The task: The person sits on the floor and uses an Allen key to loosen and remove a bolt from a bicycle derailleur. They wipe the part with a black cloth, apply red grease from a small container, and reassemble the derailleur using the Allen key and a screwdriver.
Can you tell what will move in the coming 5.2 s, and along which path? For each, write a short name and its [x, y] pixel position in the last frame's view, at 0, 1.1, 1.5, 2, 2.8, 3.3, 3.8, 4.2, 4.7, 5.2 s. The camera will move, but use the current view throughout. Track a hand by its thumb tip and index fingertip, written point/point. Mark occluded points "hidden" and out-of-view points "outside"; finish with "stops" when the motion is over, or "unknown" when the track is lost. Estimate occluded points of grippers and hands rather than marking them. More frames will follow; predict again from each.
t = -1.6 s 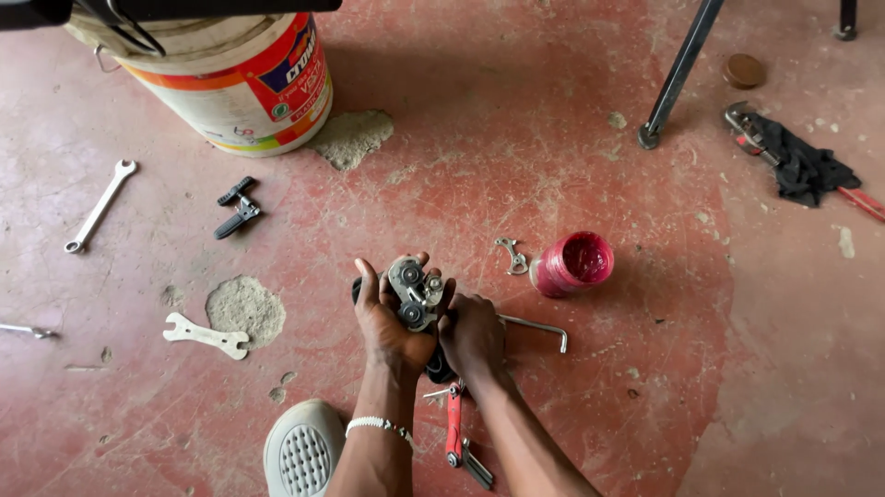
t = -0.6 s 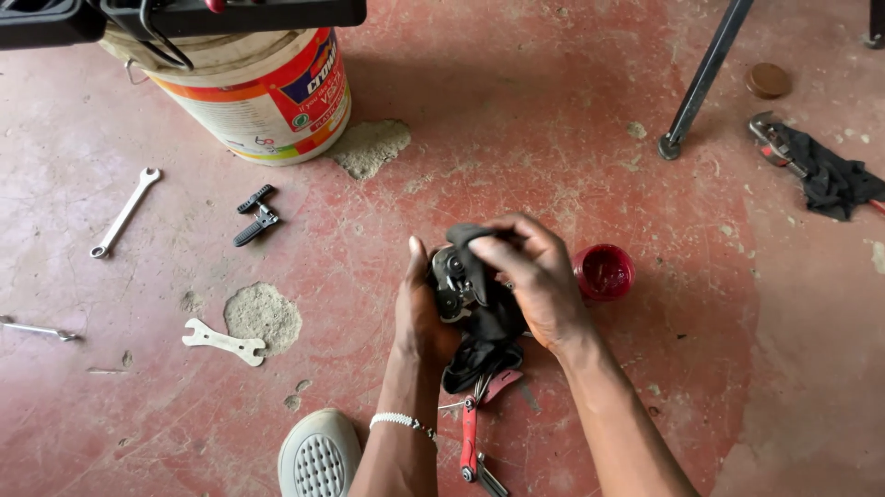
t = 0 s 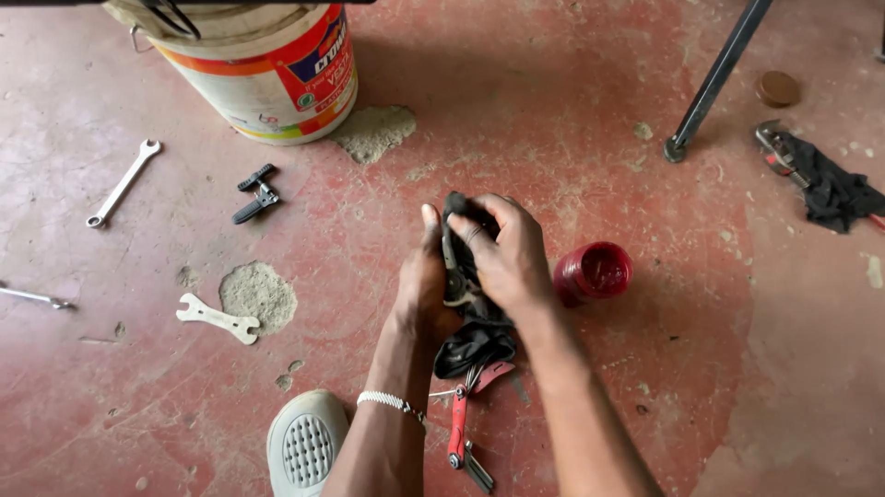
bicycle rear derailleur: [458, 269] [469, 267] [485, 265] [418, 225] [431, 214] [441, 236] [463, 254] [420, 259] [467, 257] [504, 257]
black cloth: [477, 311] [496, 276] [514, 255] [450, 274] [460, 272] [489, 317] [506, 298] [528, 349] stops
small metal derailleur cage plate: [532, 264] [532, 264] [532, 264] [532, 264] [532, 264] [532, 264] [532, 264] [513, 270] [509, 317] hidden
left hand: [432, 206]/[466, 239] [432, 214]/[478, 234] [445, 215]/[485, 240] [389, 197]/[416, 204] [419, 176]/[447, 187] [402, 206]/[426, 204] [427, 241]/[454, 198] [377, 243]/[399, 231] [430, 232]/[466, 230] [452, 209]/[518, 227]
right hand: [441, 220]/[453, 221] [474, 224]/[484, 228] [516, 195]/[515, 201] [423, 247]/[456, 235] [434, 235]/[473, 237] [499, 251]/[507, 266] [537, 232]/[545, 237] [498, 283]/[498, 283] [519, 310]/[518, 302] [517, 313]/[524, 303]

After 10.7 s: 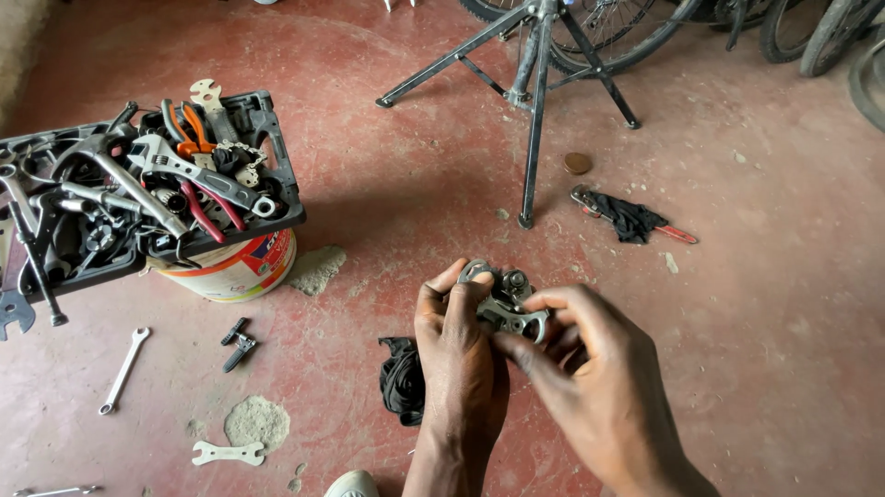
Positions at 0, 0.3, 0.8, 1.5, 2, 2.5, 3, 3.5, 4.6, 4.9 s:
bicycle rear derailleur: [498, 290] [494, 288] [497, 283] [514, 297] [534, 290] [547, 296] [539, 315] [480, 372] [422, 417] [416, 380]
small metal derailleur cage plate: [513, 319] [509, 310] [518, 284] [521, 280] [546, 264] [562, 263] [534, 267] [500, 337] [429, 397] [427, 364]
red folding multi-tool: hidden hidden hidden hidden hidden [436, 458] [436, 458] [436, 458] [449, 452] [459, 391]
left hand: [478, 285]/[470, 265] [472, 285]/[471, 271] [460, 268]/[486, 269] [475, 275]/[504, 284] [506, 278]/[507, 257] [607, 331]/[538, 280] [505, 298]/[531, 282] [470, 328]/[471, 333] [406, 400]/[418, 395] [400, 354]/[401, 359]
right hand: [505, 353]/[527, 315] [514, 343]/[495, 301] [547, 324]/[512, 279] [561, 317]/[529, 273] [571, 291]/[562, 276] [587, 310]/[570, 272] [560, 301]/[547, 268] [509, 307]/[504, 311] [448, 411]/[443, 404] [459, 351]/[454, 360]

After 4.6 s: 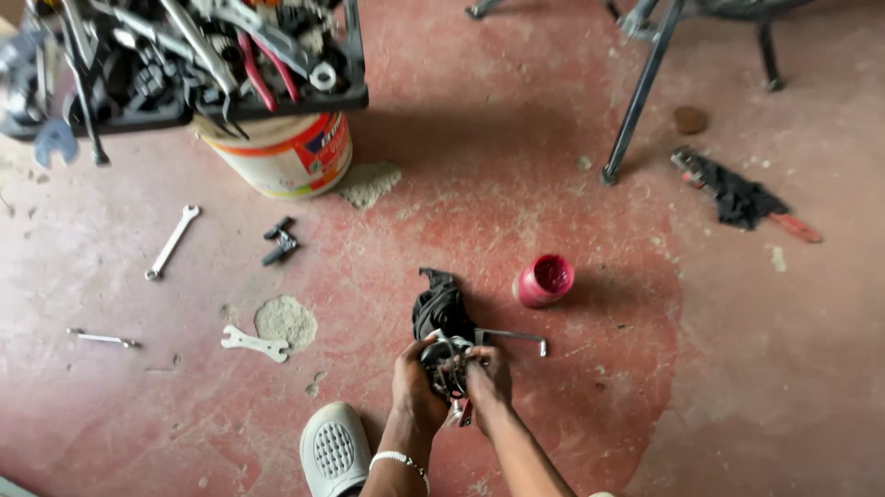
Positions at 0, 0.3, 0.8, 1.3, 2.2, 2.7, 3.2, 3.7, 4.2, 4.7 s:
bicycle rear derailleur: [442, 362] [447, 319] [509, 216] [603, 226] [729, 226] [645, 228] [624, 229] [624, 236] [631, 260] [625, 263]
small metal derailleur cage plate: [455, 342] [464, 304] [541, 159] [630, 144] [542, 184] [577, 161] hidden hidden hidden hidden
red folding multi-tool: [465, 406] [499, 343] [809, 305] outside hidden outside hidden outside hidden outside
left hand: [428, 340]/[442, 337] [434, 284]/[434, 291] [516, 127]/[502, 133] [592, 148]/[601, 128] [483, 144]/[504, 149] [573, 180]/[637, 181] [537, 95]/[639, 174] [707, 204]/[625, 153] [648, 171]/[650, 171] [605, 145]/[662, 163]
right hand: [471, 363]/[467, 354] [506, 297]/[496, 307] [643, 186]/[663, 116] [696, 239]/[684, 213] [754, 246]/[676, 242] [764, 274]/[697, 262] [856, 214]/[786, 199] [757, 225]/[726, 202] [755, 231]/[806, 192] [727, 245]/[722, 230]

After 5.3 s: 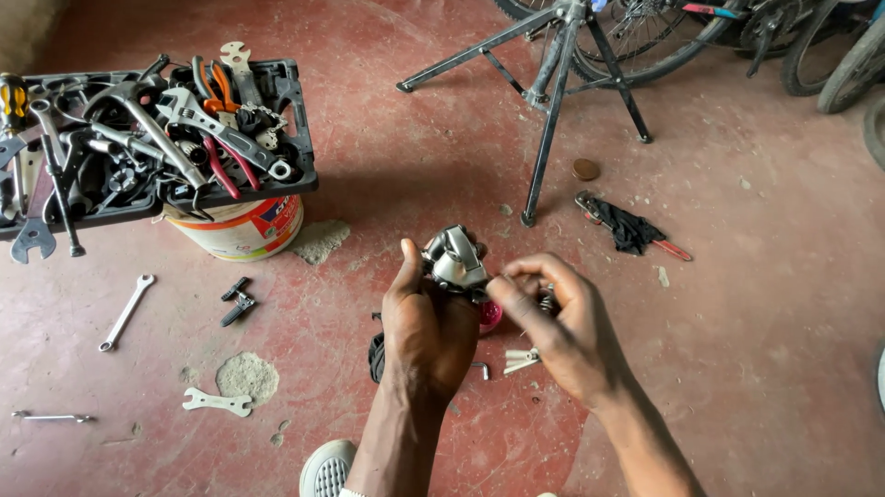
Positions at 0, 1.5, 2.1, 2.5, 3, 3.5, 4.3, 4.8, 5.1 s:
bicycle rear derailleur: [455, 264] [499, 269] [483, 238] [501, 246] [491, 239] [505, 249] [502, 251] [509, 255] [517, 259]
small metal derailleur cage plate: hidden hidden [482, 279] [496, 284] [489, 279] [512, 266] [522, 271] [532, 248] [536, 248]
red folding multi-tool: [539, 324] [555, 358] [556, 344] [556, 335] [557, 323] [571, 325] [569, 347] [579, 352] [579, 353]
left hand: [403, 241]/[450, 239] [460, 237]/[453, 268] [448, 251]/[462, 253] [459, 242]/[477, 248] [457, 248]/[472, 243] [459, 234]/[490, 251] [477, 254]/[474, 245] [519, 279]/[488, 252] [529, 282]/[497, 258]
right hand: [492, 289]/[499, 280] [531, 264]/[527, 297] [497, 311]/[478, 276] [517, 293]/[514, 280] [517, 305]/[499, 288] [529, 281]/[534, 270] [533, 283]/[527, 264] [559, 274]/[559, 263] [567, 271]/[568, 262]

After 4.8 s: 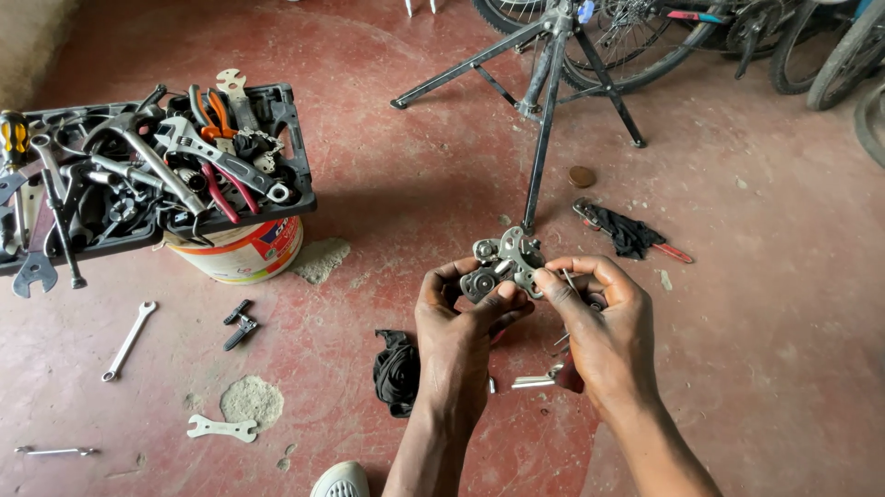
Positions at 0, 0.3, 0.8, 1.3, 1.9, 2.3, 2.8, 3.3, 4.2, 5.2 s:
bicycle rear derailleur: [495, 268] [504, 272] [503, 273] [497, 281] [475, 300] [460, 305] [469, 301] [479, 283] [492, 293] [500, 290]
small metal derailleur cage plate: [517, 260] [522, 259] [518, 254] [511, 249] [463, 257] [452, 262] [463, 263] [473, 248] [489, 257] [518, 256]
red folding multi-tool: [570, 362] [570, 363] [563, 352] [559, 351] [562, 344] [529, 314] [525, 300] [544, 346] [597, 310] [553, 281]
left hand: [506, 292]/[475, 266] [516, 294]/[484, 271] [521, 293]/[516, 264] [516, 284]/[503, 271] [453, 274]/[485, 262] [434, 275]/[471, 266] [455, 264]/[484, 265] [467, 252]/[483, 254] [487, 254]/[503, 258] [504, 267]/[508, 254]
right hand: [546, 284]/[546, 274] [553, 282]/[554, 272] [553, 281]/[555, 274] [543, 280]/[545, 274] [572, 272]/[558, 288] [551, 276]/[539, 267] [529, 277]/[514, 283] [528, 286]/[521, 282] [530, 279]/[530, 289] [528, 291]/[532, 265]

